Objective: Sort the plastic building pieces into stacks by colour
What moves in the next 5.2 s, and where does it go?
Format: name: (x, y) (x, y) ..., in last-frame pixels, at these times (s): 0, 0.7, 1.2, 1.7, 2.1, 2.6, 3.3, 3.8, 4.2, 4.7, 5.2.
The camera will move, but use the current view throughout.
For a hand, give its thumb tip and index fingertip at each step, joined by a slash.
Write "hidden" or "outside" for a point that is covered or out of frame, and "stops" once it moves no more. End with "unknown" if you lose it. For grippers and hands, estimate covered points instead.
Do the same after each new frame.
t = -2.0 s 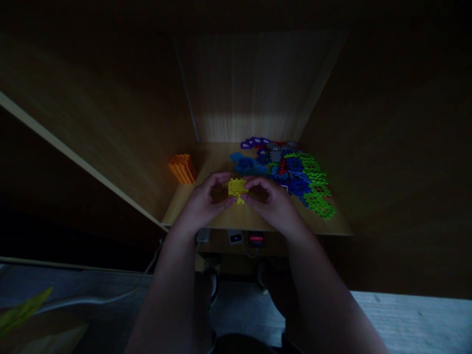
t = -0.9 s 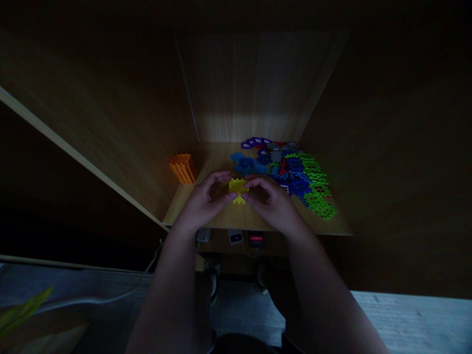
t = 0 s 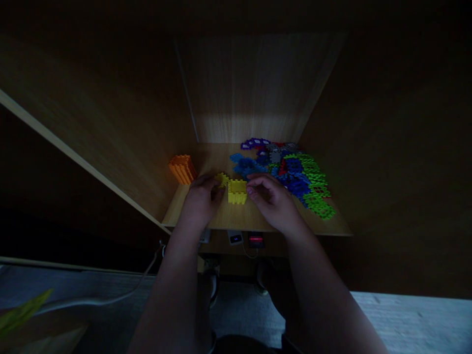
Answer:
yellow square building piece: (222, 180) (219, 178) (225, 174) (251, 184) (251, 183) (241, 183) (238, 185) stops
left hand: (221, 190)/(222, 186) (219, 187)/(217, 182) (225, 188)/(220, 177) (246, 192)/(243, 183) (240, 190)/(242, 186) (232, 190)/(237, 185) (239, 201)/(232, 175) (237, 197)/(231, 175) (237, 197)/(232, 176) (235, 193)/(228, 174) (221, 193)/(220, 188)
right hand: (249, 190)/(248, 189) (248, 190)/(248, 189) (249, 193)/(246, 177) (259, 190)/(256, 184) (253, 191)/(253, 180) (251, 192)/(250, 185) (245, 193)/(245, 187) (245, 194)/(245, 188) (244, 194)/(244, 188) (244, 194)/(244, 186) (251, 188)/(248, 185)

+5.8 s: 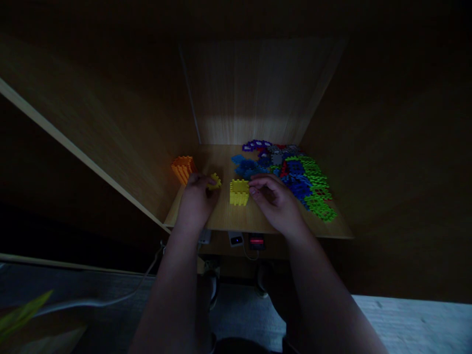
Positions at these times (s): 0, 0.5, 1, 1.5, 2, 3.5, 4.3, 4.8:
yellow square building piece: (214, 182) (217, 163) (252, 185) (249, 182) (257, 186) (248, 187) stops
left hand: (215, 190)/(216, 184) (213, 178)/(216, 168) (248, 191)/(250, 183) (238, 185)/(238, 179) (244, 192)/(245, 188) (243, 192)/(243, 186) (244, 194)/(250, 191) (245, 196)/(243, 179)

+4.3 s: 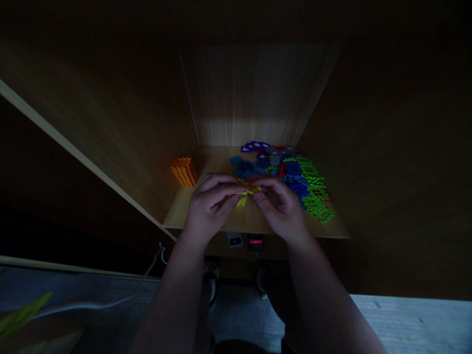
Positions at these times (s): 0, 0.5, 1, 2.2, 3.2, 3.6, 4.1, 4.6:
yellow square building piece: (249, 189) (245, 187) (240, 184) (237, 185) stops
left hand: (242, 195)/(247, 192) (243, 197)/(241, 180) (241, 203)/(229, 174) stops
right hand: (255, 195)/(252, 188) (255, 195)/(252, 188) (248, 192)/(249, 184) (244, 193)/(244, 183) (243, 198)/(244, 183) stops

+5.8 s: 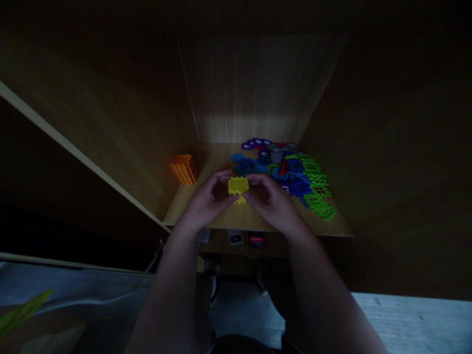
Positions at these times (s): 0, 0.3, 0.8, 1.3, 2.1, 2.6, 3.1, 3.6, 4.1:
left hand: (238, 197)/(232, 174) (238, 195)/(231, 173) (223, 179)/(223, 178) (222, 178)/(222, 184) (222, 182)/(221, 181) (232, 198)/(229, 177) stops
right hand: (244, 195)/(246, 181) (246, 193)/(247, 179) (256, 184)/(250, 182) (258, 182)/(254, 186) (256, 184)/(254, 186) (242, 200)/(248, 182) stops

